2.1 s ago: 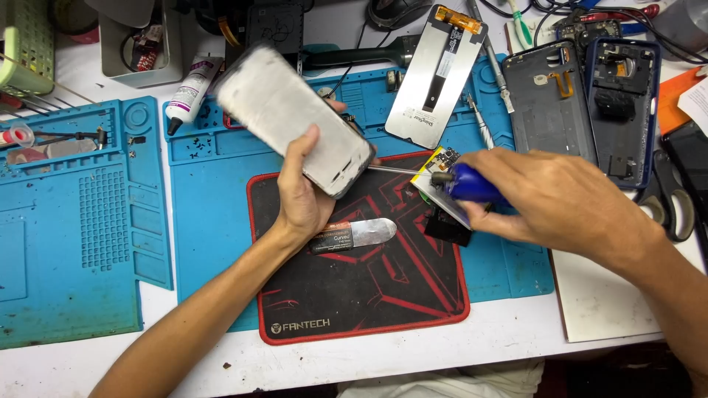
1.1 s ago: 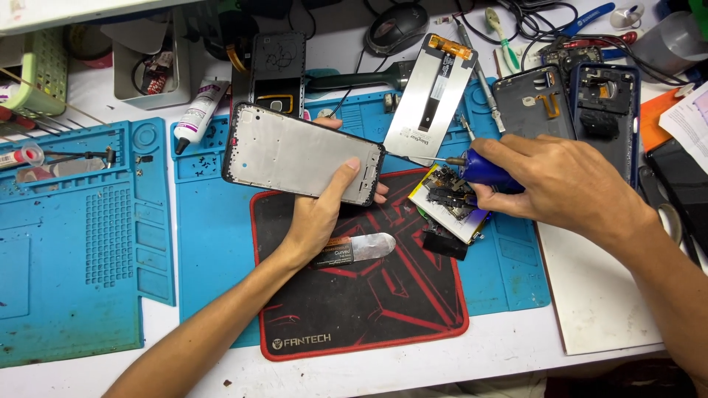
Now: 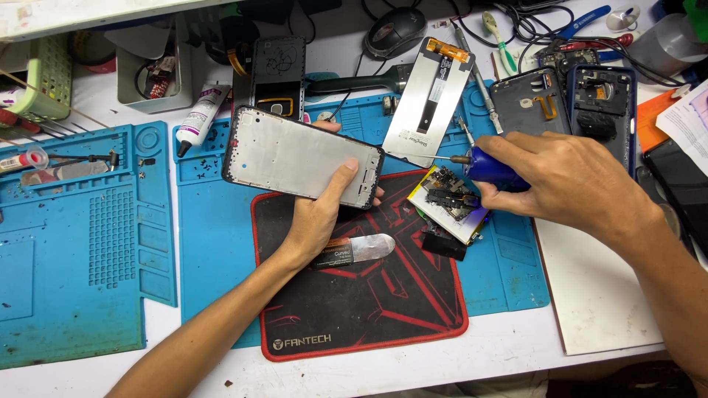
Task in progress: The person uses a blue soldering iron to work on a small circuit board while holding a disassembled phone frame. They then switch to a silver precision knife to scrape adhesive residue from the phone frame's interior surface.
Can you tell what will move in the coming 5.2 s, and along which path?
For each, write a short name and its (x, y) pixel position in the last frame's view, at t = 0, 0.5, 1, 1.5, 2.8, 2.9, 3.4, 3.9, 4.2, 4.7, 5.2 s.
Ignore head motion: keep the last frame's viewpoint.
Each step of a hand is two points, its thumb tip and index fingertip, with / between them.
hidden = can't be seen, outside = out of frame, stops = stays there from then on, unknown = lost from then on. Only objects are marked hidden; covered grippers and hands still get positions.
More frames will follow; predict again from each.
blue soldering iron tool: (490, 168) (485, 173) (480, 181) (478, 184) (480, 177) (480, 176) (476, 183) (472, 190) (469, 192) (469, 193) (466, 197)
left hand: (354, 164)/(370, 169) (353, 165)/(353, 153) (353, 165)/(349, 149) (354, 168)/(353, 157) (356, 173)/(355, 182) (357, 175)/(358, 184) (354, 173)/(353, 174) (351, 172)/(351, 164) (351, 169)/(362, 171) (352, 171)/(358, 169) (350, 169)/(365, 174)
right hand: (479, 191)/(484, 147) (476, 197)/(479, 151) (475, 203)/(476, 159) (473, 208)/(480, 168) (472, 200)/(478, 156) (472, 199)/(480, 156) (469, 207)/(477, 165) (467, 218)/(472, 174) (466, 220)/(467, 174) (465, 222)/(464, 174) (463, 225)/(460, 177)

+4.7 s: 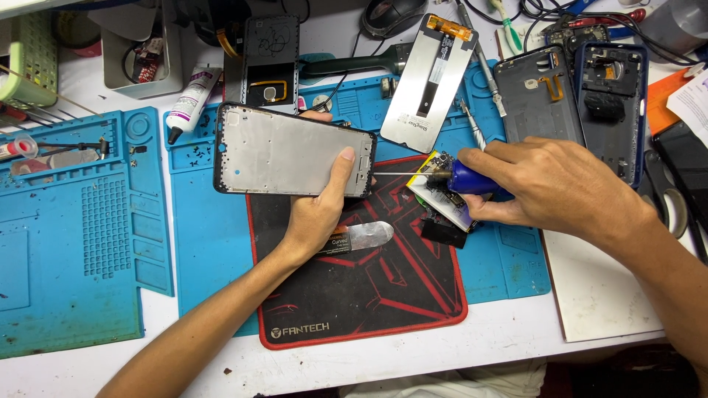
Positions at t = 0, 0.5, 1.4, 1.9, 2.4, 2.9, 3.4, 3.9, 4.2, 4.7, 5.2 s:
disassembled phone frame with silver plate: (294, 150) (290, 150) (283, 157) (280, 162) (278, 167) (316, 143) (345, 155) (354, 157) stops
blue soldering iron tool: (470, 179) (468, 183) (466, 185) (465, 186) (463, 189) (487, 160) (491, 155) (486, 159) (480, 166) (491, 155) (488, 157)
left hand: (349, 157)/(355, 155) (347, 155)/(362, 160) (342, 155)/(355, 157) (341, 155)/(356, 159) (338, 158)/(345, 154) (354, 166)/(365, 139) (316, 128)/(377, 136) (329, 135)/(384, 150) (329, 137)/(383, 148) stops
right hand: (466, 209)/(466, 159) (464, 212)/(461, 162) (462, 209)/(460, 166) (461, 213)/(461, 165) (459, 214)/(457, 167) (478, 188)/(480, 137) (480, 178)/(485, 134) (478, 185)/(484, 134) (473, 192)/(480, 150) (480, 180)/(489, 134) (479, 182)/(486, 137)

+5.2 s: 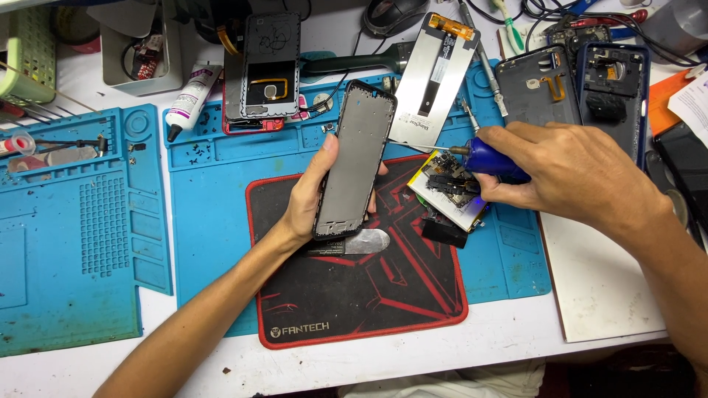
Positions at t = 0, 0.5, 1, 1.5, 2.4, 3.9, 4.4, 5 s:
disassembled phone frame with silver plate: (354, 160) (355, 161) (354, 160) (355, 160) (352, 155) (346, 154) (344, 154) (370, 183)
blue soldering iron tool: (489, 158) (485, 163) (485, 164) (496, 155) (479, 170) (482, 166) (476, 167) (486, 167)
left hand: (332, 140)/(385, 151) (332, 140)/(385, 154) (331, 139)/(385, 154) (336, 141)/(385, 159) (329, 136)/(383, 153) (317, 130)/(379, 155) (314, 127)/(377, 147) (359, 155)/(362, 133)
right hand: (480, 183)/(487, 138) (478, 188)/(487, 147) (479, 193)/(484, 143) (485, 176)/(495, 136) (474, 197)/(480, 153) (474, 189)/(477, 144) (471, 193)/(478, 153) (482, 192)/(484, 146)

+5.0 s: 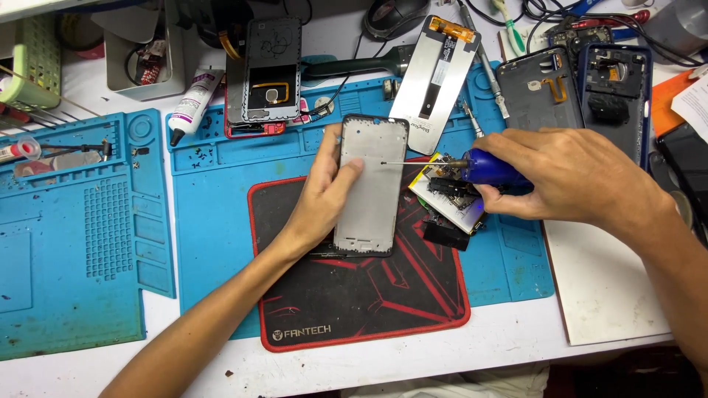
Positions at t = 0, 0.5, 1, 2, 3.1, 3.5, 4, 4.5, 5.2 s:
disassembled phone frame with silver plate: (371, 186) (371, 188) (378, 194) (355, 210) (370, 166) (346, 163) stops
blue soldering iron tool: (488, 169) (480, 172) (495, 169) (520, 146) (512, 135) (487, 165) (478, 172) (476, 177) (474, 178)
left hand: (360, 158)/(363, 136) (381, 163)/(379, 168) (388, 169)/(385, 176) (303, 127)/(331, 130) (371, 158)/(339, 89) (314, 134)/(373, 139) (326, 137)/(382, 150) (324, 137)/(381, 148) (322, 137)/(381, 159)
right hand: (483, 194)/(485, 148) (475, 196)/(483, 157) (492, 196)/(489, 146) (507, 173)/(510, 124) (494, 156)/(509, 112) (479, 188)/(481, 144) (472, 200)/(481, 157) (470, 204)/(477, 161) (470, 203)/(476, 162)

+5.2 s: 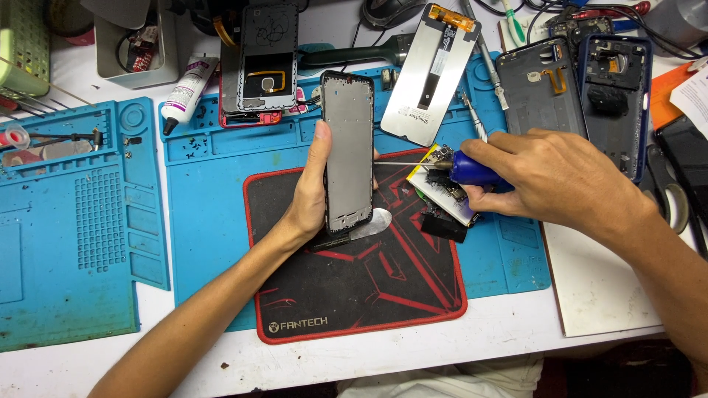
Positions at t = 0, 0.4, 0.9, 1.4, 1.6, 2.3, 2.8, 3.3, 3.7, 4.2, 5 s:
disassembled phone frame with silver plate: (347, 151) (347, 151) (341, 149) (338, 149) (338, 149) stops
blue soldering iron tool: (472, 170) (471, 170) (469, 177) (467, 181) (467, 183) (467, 189) (466, 193) (467, 191) (465, 187) (466, 189) (473, 180)
left hand: (320, 126)/(379, 150) (317, 123)/(376, 137) (308, 119)/(372, 132) (300, 118)/(369, 128) (300, 118)/(369, 127) (296, 117)/(367, 130) (296, 116)/(367, 131) (300, 119)/(366, 130) (314, 121)/(363, 130) (307, 119)/(364, 129) (299, 118)/(362, 132)
right hand: (468, 195)/(475, 154) (467, 202)/(468, 148) (466, 205)/(467, 155) (464, 211)/(465, 162) (465, 213)/(464, 162) (465, 217)/(462, 164) (467, 219)/(456, 167) (467, 218)/(458, 163) (464, 212)/(462, 163) (466, 217)/(458, 160) (471, 209)/(470, 156)

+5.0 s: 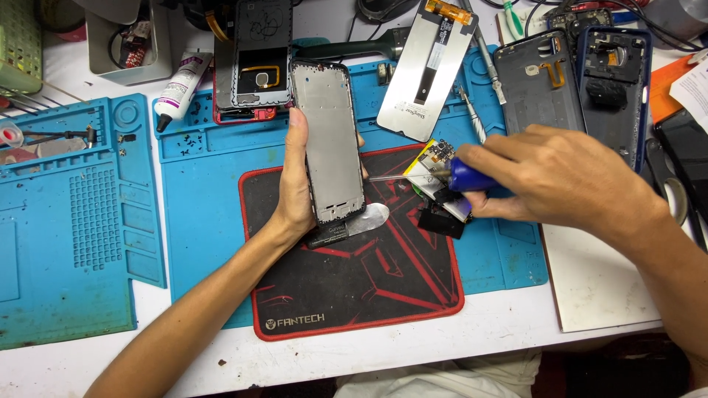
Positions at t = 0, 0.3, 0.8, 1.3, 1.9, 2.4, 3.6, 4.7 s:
disassembled phone frame with silver plate: (327, 142) (327, 138) (339, 156) (330, 172) stops
blue soldering iron tool: (469, 176) (482, 163) (505, 125) (506, 134) (512, 143) (514, 147) (509, 153) (500, 158)
left hand: (291, 114)/(357, 128) (283, 111)/(359, 114) (309, 122)/(371, 126) (324, 118)/(391, 140) (326, 112)/(394, 147) (329, 111)/(395, 145) (327, 117)/(392, 144) (325, 117)/(392, 133)
right hand: (468, 205)/(466, 152) (476, 187)/(477, 141) (489, 143)/(507, 106) (488, 160)/(505, 109) (506, 162)/(515, 122) (508, 173)/(512, 122) (509, 173)/(510, 135) (494, 179)/(494, 138)

